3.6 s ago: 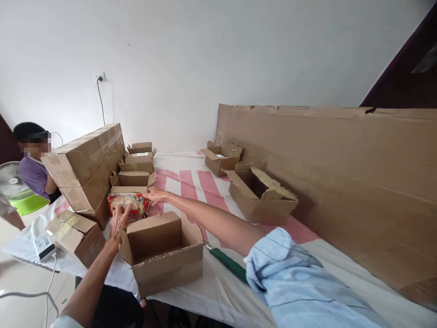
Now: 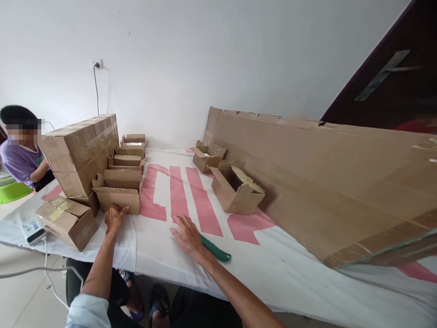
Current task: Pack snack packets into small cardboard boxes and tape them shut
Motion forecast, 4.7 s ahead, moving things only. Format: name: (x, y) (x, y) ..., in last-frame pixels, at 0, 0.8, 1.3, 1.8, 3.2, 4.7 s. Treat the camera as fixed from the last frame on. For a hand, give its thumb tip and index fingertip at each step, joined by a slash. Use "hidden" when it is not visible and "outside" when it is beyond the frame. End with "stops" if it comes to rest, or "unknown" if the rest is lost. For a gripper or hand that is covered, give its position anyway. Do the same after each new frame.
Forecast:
green utility knife: (213, 249) (202, 241) (201, 243) (202, 246) (193, 240) (201, 241)
small cardboard box with yellow tape patch: (68, 222) (68, 222) (68, 222) (68, 222) (127, 241) (148, 238)
left hand: (126, 207)/(119, 208) (128, 199)/(122, 201) (129, 201)/(124, 200) (136, 222)/(133, 218) (115, 226)/(109, 226) (120, 232)/(119, 229)
right hand: (173, 228)/(170, 219) (201, 242)/(200, 238) (202, 245)/(202, 241) (204, 248)/(204, 245) (195, 241)/(196, 242) (204, 246)/(202, 239)

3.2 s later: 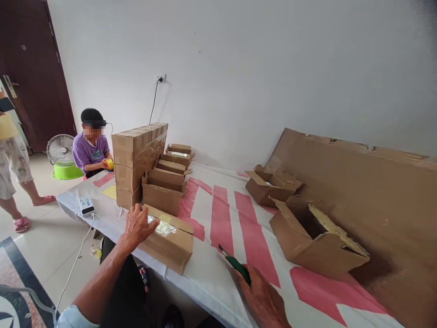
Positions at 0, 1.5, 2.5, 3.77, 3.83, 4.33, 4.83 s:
green utility knife: (238, 266) (248, 272) (194, 220) (187, 217) (186, 217) (225, 227) (257, 273)
small cardboard box with yellow tape patch: (164, 237) (188, 242) (188, 245) (188, 243) stops
left hand: (155, 219)/(148, 217) (160, 225)/(159, 223) (164, 228)/(165, 223) (164, 227)/(165, 223) (164, 227)/(165, 223) (164, 226)/(163, 218) (164, 227)/(164, 209)
right hand: (237, 268)/(237, 271) (248, 279)/(247, 271) (194, 222)/(192, 228) (188, 216)/(195, 225) (186, 216)/(193, 224) (220, 225)/(238, 234) (259, 280)/(255, 276)

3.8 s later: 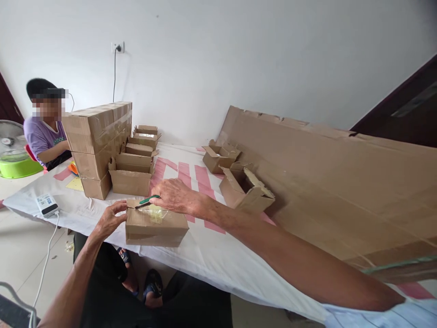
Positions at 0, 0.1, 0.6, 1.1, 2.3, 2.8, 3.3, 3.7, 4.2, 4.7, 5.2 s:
green utility knife: (150, 200) (150, 201) (189, 202) (213, 232) (243, 249) stops
small cardboard box with yellow tape patch: (156, 223) (156, 223) (155, 222) (156, 221) (157, 218) (155, 218) (166, 223) (166, 224) (167, 224) (168, 226) (176, 230)
green and clear snack packet: hidden hidden hidden hidden (167, 219) (167, 219) (167, 219) (165, 223) (166, 224) (172, 224) (211, 201)
left hand: (133, 214)/(135, 209) (133, 214)/(135, 209) (133, 213)/(132, 205) (132, 214)/(133, 196) (143, 214)/(136, 195) (135, 218)/(118, 192) (146, 223)/(131, 196) (149, 236)/(142, 207) (155, 245)/(145, 205) (159, 246)/(144, 203) (154, 232)/(145, 201)
right hand: (153, 198)/(160, 205) (152, 199)/(159, 205) (181, 201)/(195, 205) (213, 236)/(210, 233) (192, 211)/(188, 201) (187, 214)/(180, 217) (193, 217)/(188, 218) (180, 232)/(180, 231) (173, 230)/(173, 231) (175, 217)/(176, 224) (198, 189)/(199, 195)

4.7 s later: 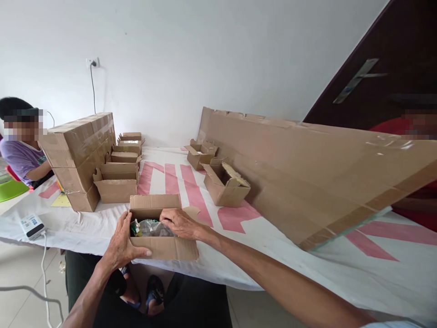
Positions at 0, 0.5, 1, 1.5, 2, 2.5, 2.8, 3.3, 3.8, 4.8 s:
green and clear snack packet: (152, 229) (166, 203) (159, 192) (151, 189) (153, 169) (143, 170) (141, 175) (141, 173) (142, 165) (110, 197)
left hand: (149, 252)/(133, 211) (144, 239)/(133, 209) (145, 206)/(142, 195) (143, 181)/(138, 169) (146, 188)/(143, 182) (140, 185)/(137, 179) (139, 188)/(136, 182) (139, 186)/(136, 180) (138, 183)/(137, 176) (118, 218)/(117, 216)
right hand: (163, 221)/(165, 227) (175, 191)/(178, 197) (164, 174)/(170, 182) (155, 200)/(150, 190) (156, 175)/(150, 172) (144, 176)/(145, 174) (145, 185)/(146, 177) (146, 182)/(146, 174) (144, 181)/(142, 175) (124, 201)/(120, 195)

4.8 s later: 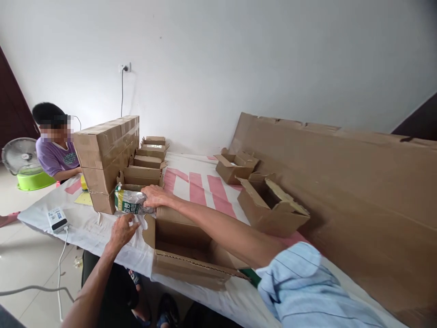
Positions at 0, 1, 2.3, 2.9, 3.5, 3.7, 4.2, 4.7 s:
small open cardboard box: (141, 179) (144, 175) (149, 173) stops
small cardboard box with yellow tape patch: (188, 251) (188, 251) (188, 251) (188, 251) (186, 241) (188, 240) (246, 202) (202, 208)
green and clear snack packet: (135, 201) (140, 200) (146, 189) (144, 195) stops
left hand: (137, 223)/(136, 220) (138, 215)/(138, 199) (145, 203)/(144, 188) (140, 211)/(142, 200) (145, 237)/(155, 231) (146, 228)/(153, 221) (148, 214)/(145, 205) (172, 222)/(160, 195)
right hand: (146, 206)/(142, 199) (152, 189)/(150, 181) (174, 179)/(169, 173) (245, 232)/(236, 222) (208, 276)/(201, 254) (209, 272)/(202, 249) (252, 233)/(250, 210) (219, 235)/(207, 212)

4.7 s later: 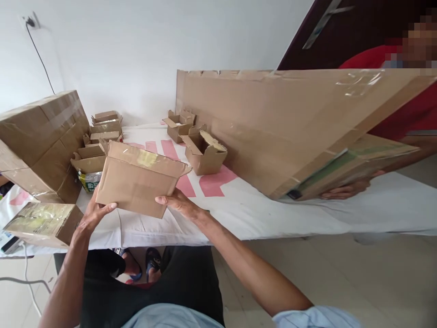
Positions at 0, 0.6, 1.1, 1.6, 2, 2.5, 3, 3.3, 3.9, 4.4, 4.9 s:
small cardboard box with yellow tape patch: (139, 180) (141, 191) (141, 204) (133, 178) (129, 178) stops
small cardboard box covered in shiny tape: (44, 224) (44, 224) (44, 224) (48, 235) (49, 232) (54, 232) (58, 232) (85, 229) (110, 219) stops
left hand: (118, 203)/(109, 181) (124, 215)/(120, 199) (108, 219)/(111, 209) (46, 220)/(31, 217) (48, 218)/(35, 215) unknown
right hand: (155, 198)/(150, 181) (158, 213)/(154, 191) (159, 223)/(155, 208) (153, 194)/(151, 183) (147, 192)/(145, 178) (158, 195)/(158, 183) (185, 207)/(182, 206) (169, 203)/(167, 199) (140, 212)/(137, 197) (140, 218)/(136, 199) (139, 221)/(135, 196)

